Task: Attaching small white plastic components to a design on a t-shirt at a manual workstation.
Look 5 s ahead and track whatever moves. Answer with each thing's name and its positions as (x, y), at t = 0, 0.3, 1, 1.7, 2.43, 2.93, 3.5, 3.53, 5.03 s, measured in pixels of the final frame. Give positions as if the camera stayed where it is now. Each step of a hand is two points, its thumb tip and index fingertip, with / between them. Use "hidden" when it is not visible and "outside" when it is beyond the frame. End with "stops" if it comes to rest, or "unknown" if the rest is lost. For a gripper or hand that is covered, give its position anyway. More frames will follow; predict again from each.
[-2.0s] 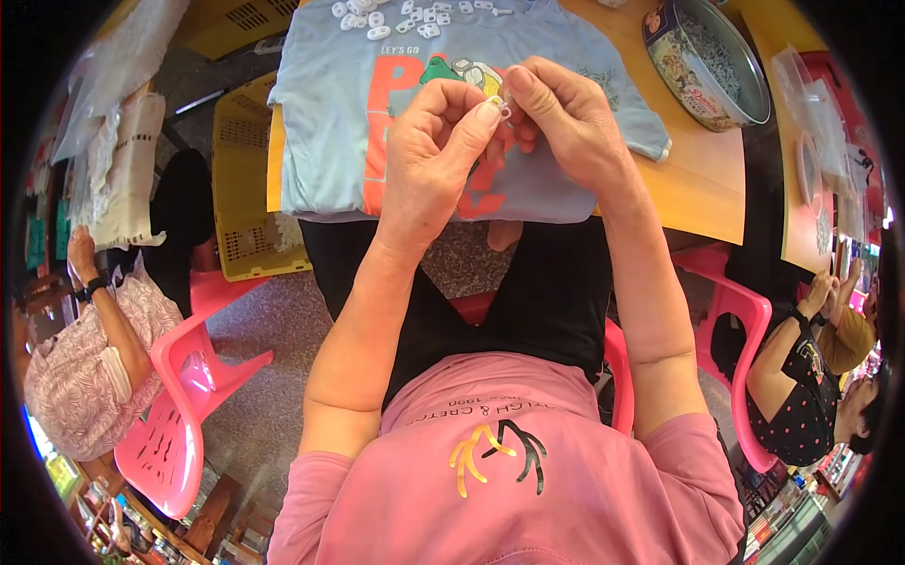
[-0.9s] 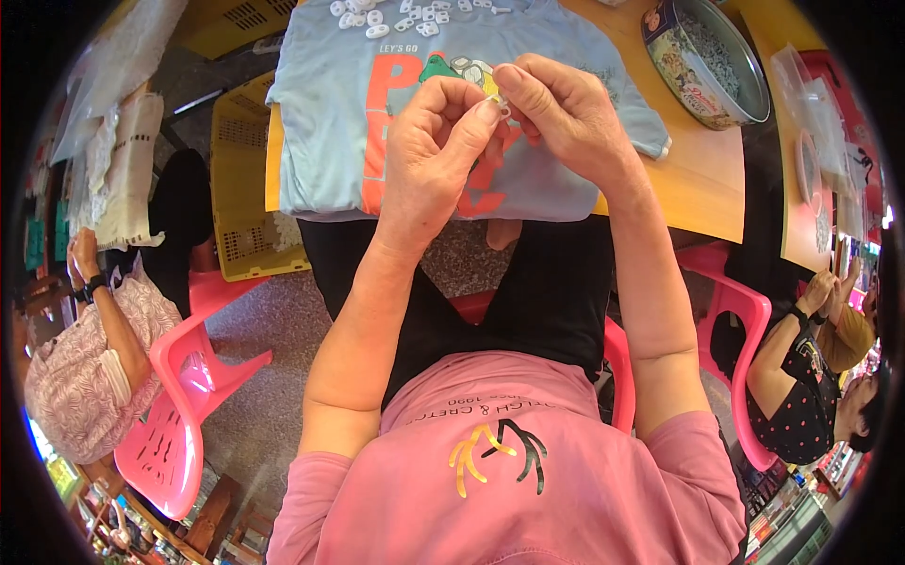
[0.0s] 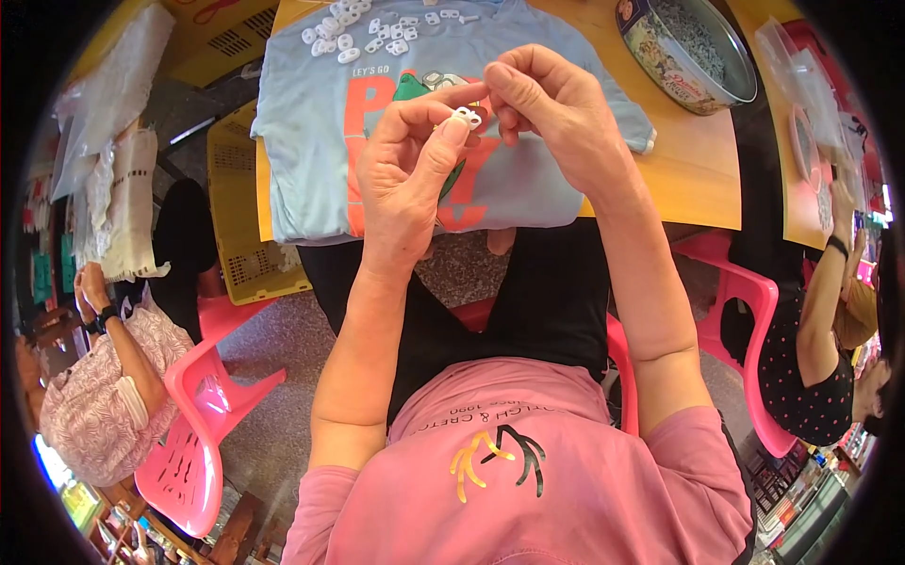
small metal spring: hidden (489, 87) (508, 82) (479, 107) (480, 110) hidden hidden hidden hidden
right hand: (496, 65)/(492, 86) (508, 86)/(489, 77) (525, 80)/(506, 73) (492, 93)/(482, 104) (494, 92)/(485, 109) (484, 95)/(479, 110) (475, 99)/(483, 99) (475, 98)/(484, 97) (497, 116)/(496, 112)

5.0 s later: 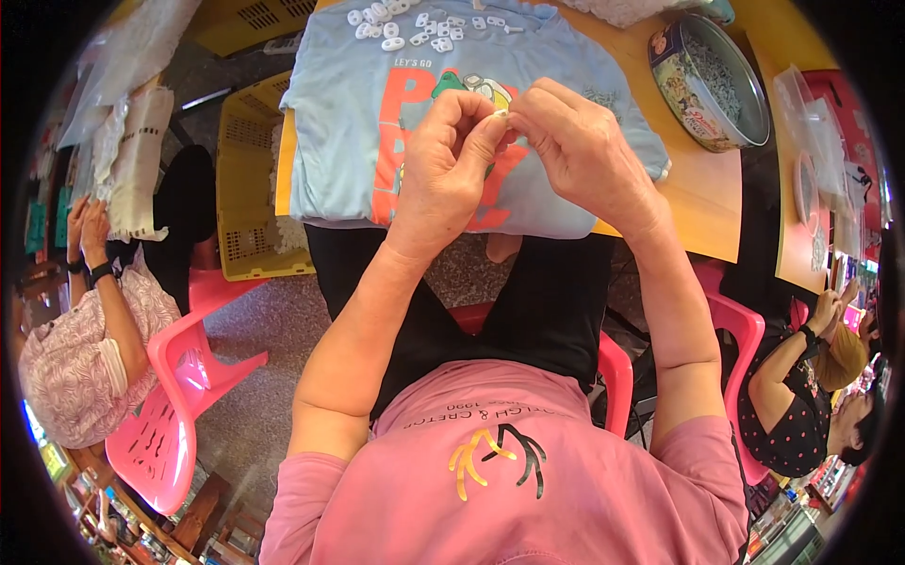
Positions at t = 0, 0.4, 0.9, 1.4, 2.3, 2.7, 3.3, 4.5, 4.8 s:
white two-hole plastic insert: (502, 114) (507, 116) (512, 118) (514, 124) (520, 133) (476, 108) (484, 109) (476, 105) (477, 106)
white oval plastic cap: hidden hidden hidden hidden hidden hidden (397, 30) (507, 97) (510, 93)
left hand: (505, 120)/(501, 119) (502, 116)/(501, 121) (508, 123)/(513, 137) (506, 129)/(508, 146) (511, 139)/(510, 145) (474, 117)/(484, 131) stops
right hand: (530, 126)/(530, 122) (539, 120)/(545, 111) (539, 123)/(542, 114) (536, 133)/(542, 126) (534, 140)/(545, 139) (477, 64)/(482, 68) (413, 34)/(416, 25) (527, 91)/(504, 84) (525, 88)/(506, 79)

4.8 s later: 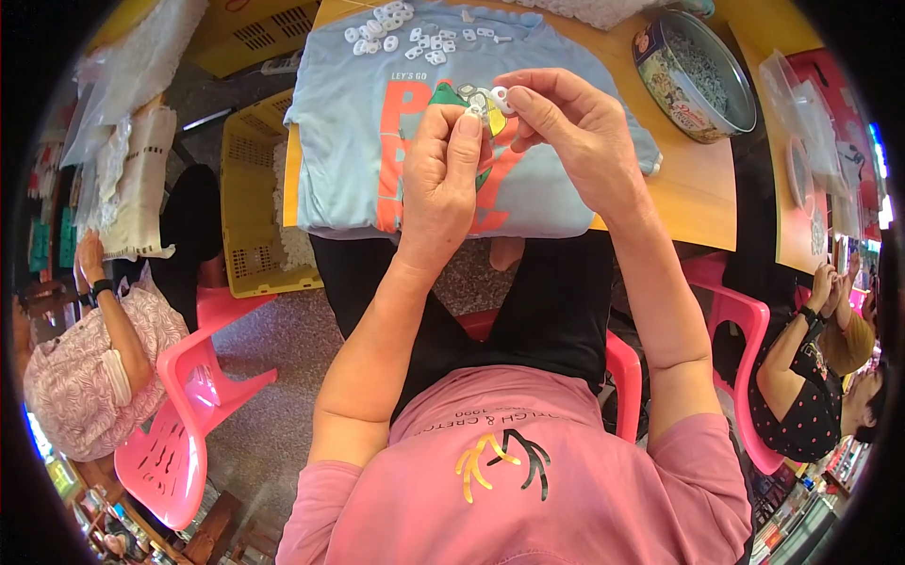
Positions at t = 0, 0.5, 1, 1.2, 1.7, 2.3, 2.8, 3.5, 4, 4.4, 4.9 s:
white two-hole plastic insert: (472, 113) (475, 111) (474, 110) (474, 109) (472, 114) (470, 120) (488, 133) (501, 138) (489, 127) stops
left hand: (470, 119)/(484, 133) (474, 118)/(487, 129) (476, 117)/(483, 129) (475, 117)/(486, 127) (467, 121)/(480, 127) (455, 122)/(473, 133) (474, 128)/(489, 143) (495, 141)/(497, 155) (486, 134)/(495, 142) (480, 123)/(494, 133) (483, 123)/(494, 136)
right hand: (517, 93)/(498, 86) (508, 93)/(495, 84) (507, 88)/(499, 74) (511, 86)/(502, 74) (526, 94)/(505, 88) (515, 119)/(517, 108) (514, 129)/(516, 118) (520, 132)/(528, 135) (507, 125)/(516, 123) (532, 110)/(517, 115) (527, 109)/(517, 111)

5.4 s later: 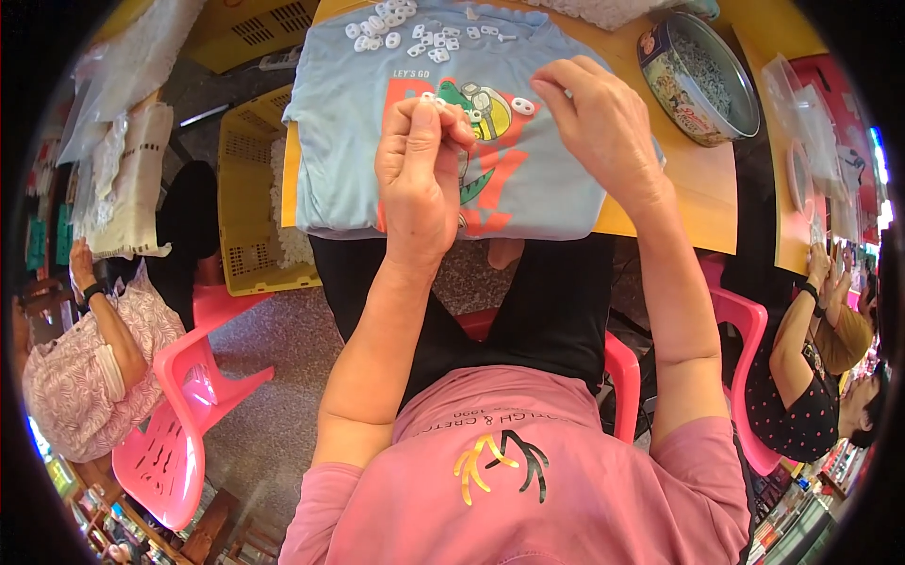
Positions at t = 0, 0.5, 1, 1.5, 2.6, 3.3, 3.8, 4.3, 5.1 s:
white two-hole plastic insert: (430, 100) (503, 132) (497, 130) (494, 129) (497, 127) (507, 131) (504, 132) (501, 132) (495, 128)
white oval plastic cap: (523, 106) (521, 105) (537, 105) (526, 122) (506, 136) (530, 118) (525, 120) (521, 120) (507, 121)
left hand: (430, 108)/(450, 120) (498, 136)/(504, 148) (490, 133)/(500, 146) (484, 133)/(495, 140) (488, 129)/(500, 141) (499, 134)/(502, 148) (497, 132)/(500, 147) (494, 133)/(501, 146) (489, 133)/(496, 143)
right hand: (541, 89)/(546, 81) (529, 103)/(527, 89) (559, 105)/(529, 84) (537, 122)/(524, 103) (515, 145)/(505, 122) (548, 120)/(529, 103) (543, 119)/(524, 103) (538, 120)/(520, 103) (520, 127)/(508, 104)

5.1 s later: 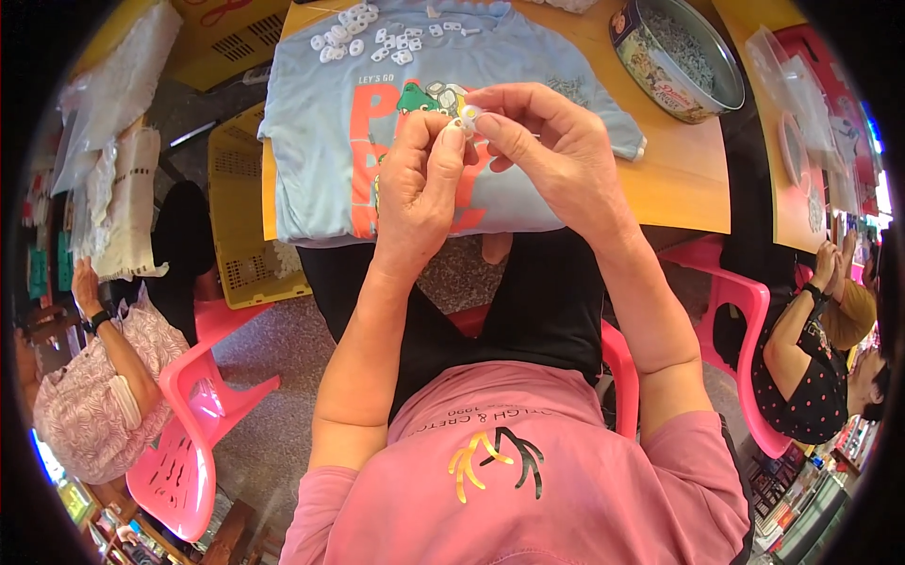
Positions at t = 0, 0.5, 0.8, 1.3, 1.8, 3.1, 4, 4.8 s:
white two-hole plastic insert: (461, 126) (450, 120) (455, 126) (438, 138) (433, 150) (242, 118) hidden hidden
white oval plastic cap: (471, 117) (458, 113) (460, 115) (443, 125) (433, 136) (246, 107) hidden hidden
left hand: (455, 131)/(465, 141) (450, 126)/(460, 129) (446, 131)/(463, 133) (426, 151)/(433, 87) (449, 152)/(455, 83) (498, 152)/(483, 95) (491, 143)/(502, 117) (455, 120)/(451, 107)
right hand: (484, 121)/(472, 99) (471, 116)/(459, 101) (479, 107)/(458, 98) (463, 121)/(439, 111) (455, 132)/(431, 127) (279, 41)/(278, 34) (419, 54)/(418, 44) (482, 89)/(473, 96)

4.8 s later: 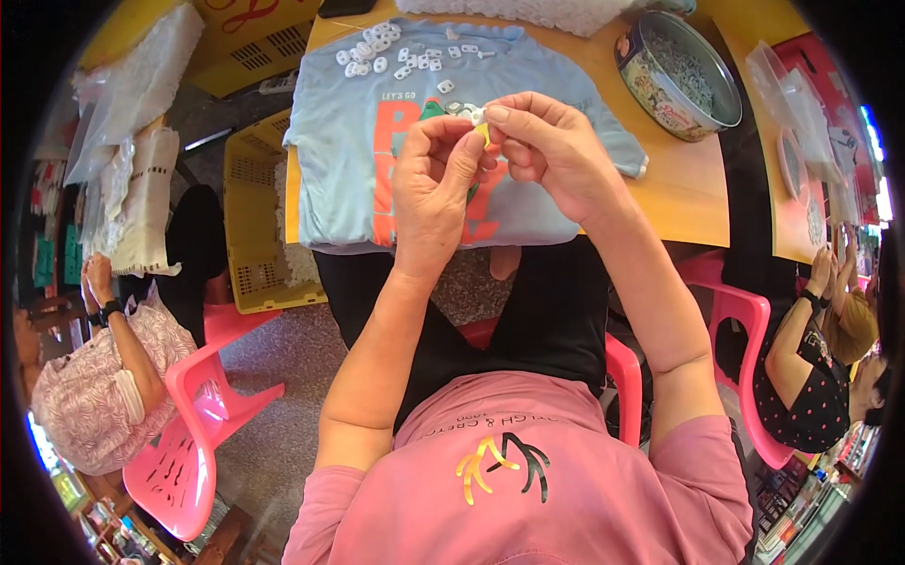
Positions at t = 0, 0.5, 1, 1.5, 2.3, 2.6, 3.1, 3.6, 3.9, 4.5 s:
white two-hole plastic insert: (477, 116) (468, 131) (479, 140) (483, 146) (490, 146) (475, 142) (484, 153) (488, 154) (490, 154) (489, 144)
left hand: (472, 139)/(468, 126) (465, 137)/(465, 132) (470, 147)/(475, 146) (479, 155)/(478, 148) (479, 157)/(483, 143) (471, 150)/(475, 143) (477, 161)/(481, 150) (476, 159)/(481, 152) (477, 161)/(483, 153) (477, 147)/(484, 145)
right hand: (497, 110)/(488, 117) (488, 132)/(484, 136) (492, 148)/(490, 140) (501, 155)/(494, 153) (504, 146)/(504, 134) (499, 149)/(496, 135) (511, 156)/(509, 141) (596, 131)/(596, 120) (562, 123)/(562, 113) (549, 104)/(551, 94)

